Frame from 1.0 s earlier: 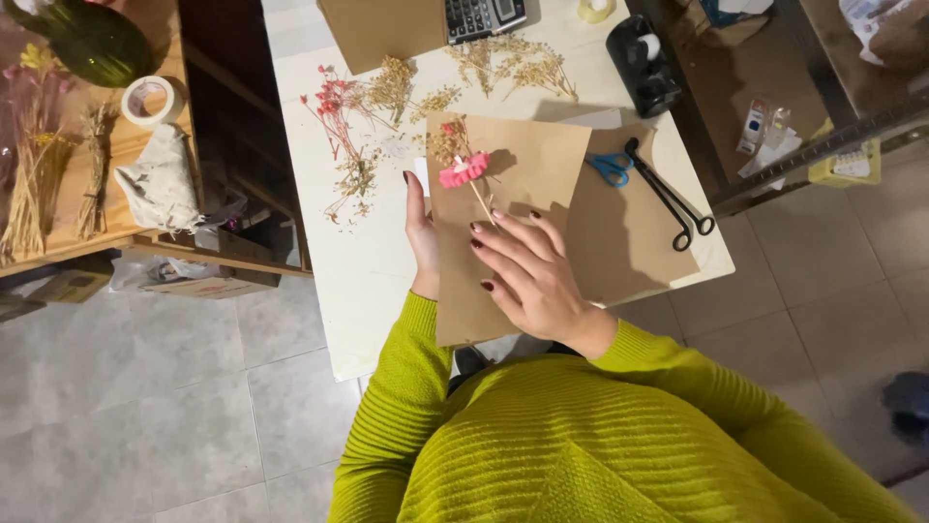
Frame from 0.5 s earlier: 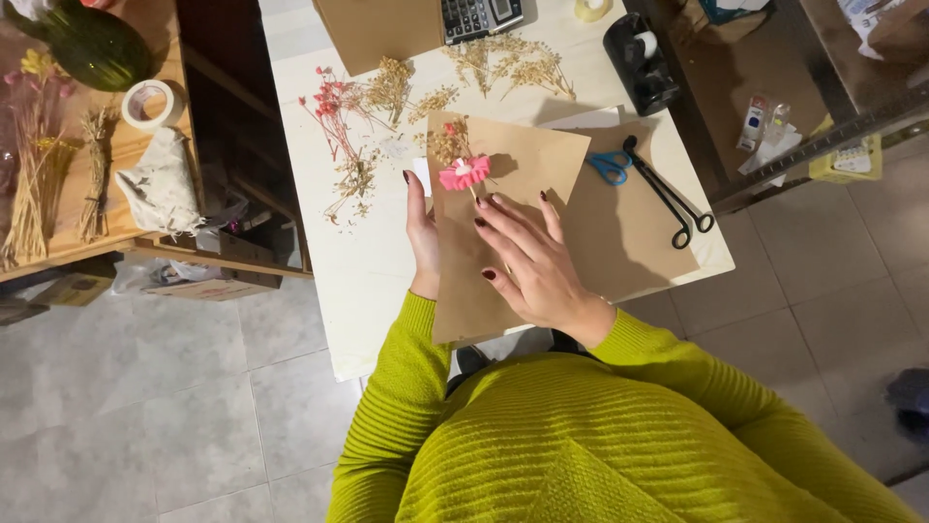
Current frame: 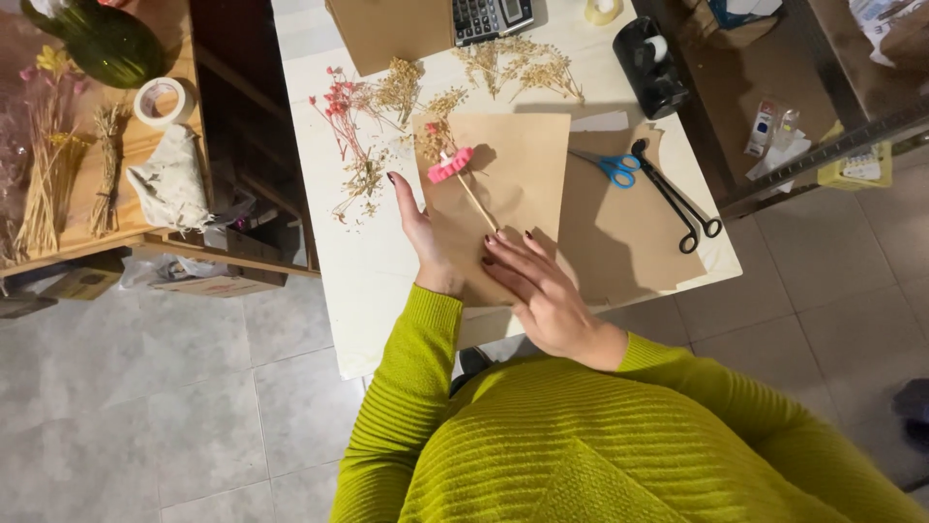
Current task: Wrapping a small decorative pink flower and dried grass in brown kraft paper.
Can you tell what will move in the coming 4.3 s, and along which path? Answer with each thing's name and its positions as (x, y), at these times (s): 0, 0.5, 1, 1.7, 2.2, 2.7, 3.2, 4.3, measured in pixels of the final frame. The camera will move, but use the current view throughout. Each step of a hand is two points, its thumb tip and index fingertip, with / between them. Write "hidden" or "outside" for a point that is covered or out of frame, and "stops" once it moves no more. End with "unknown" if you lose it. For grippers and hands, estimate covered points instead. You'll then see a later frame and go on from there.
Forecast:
brown kraft wrapping sheet: (493, 200) (495, 195) (557, 187) (633, 180) (586, 199) (532, 204) (532, 199) (524, 176)
pink flower with dried grass sprig: (450, 164) (448, 167) (513, 171) (593, 159) (545, 155) (491, 159) (487, 158) (458, 155)
left hand: (392, 175)/(455, 159) (427, 177)/(457, 159) (447, 197)/(488, 165) (536, 178)/(552, 148) (504, 170)/(543, 142) (442, 166)/(487, 136) (431, 158)/(502, 135) (538, 200)/(521, 159)
right hand: (505, 291)/(486, 261) (533, 269)/(518, 247) (603, 276)/(563, 252) (707, 311)/(647, 205) (620, 233)/(589, 185) (531, 258)/(515, 199) (526, 265)/(518, 211) (611, 215)/(606, 241)

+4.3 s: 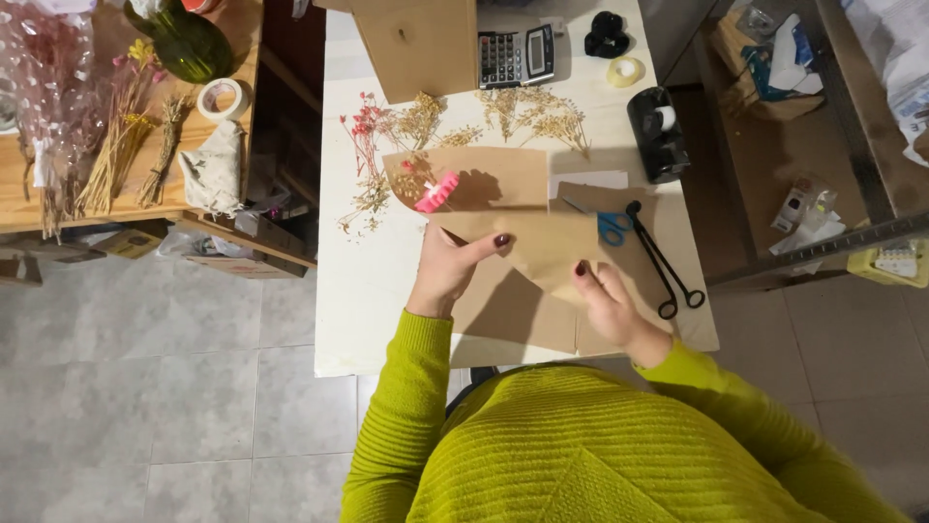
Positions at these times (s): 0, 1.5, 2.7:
brown kraft wrapping sheet: (501, 218) (513, 206) (548, 279)
left hand: (503, 245)/(496, 203) (517, 222)/(500, 194) (526, 286)/(514, 221)
right hand: (582, 268)/(576, 291) (584, 255)/(589, 237) (598, 298)/(600, 290)

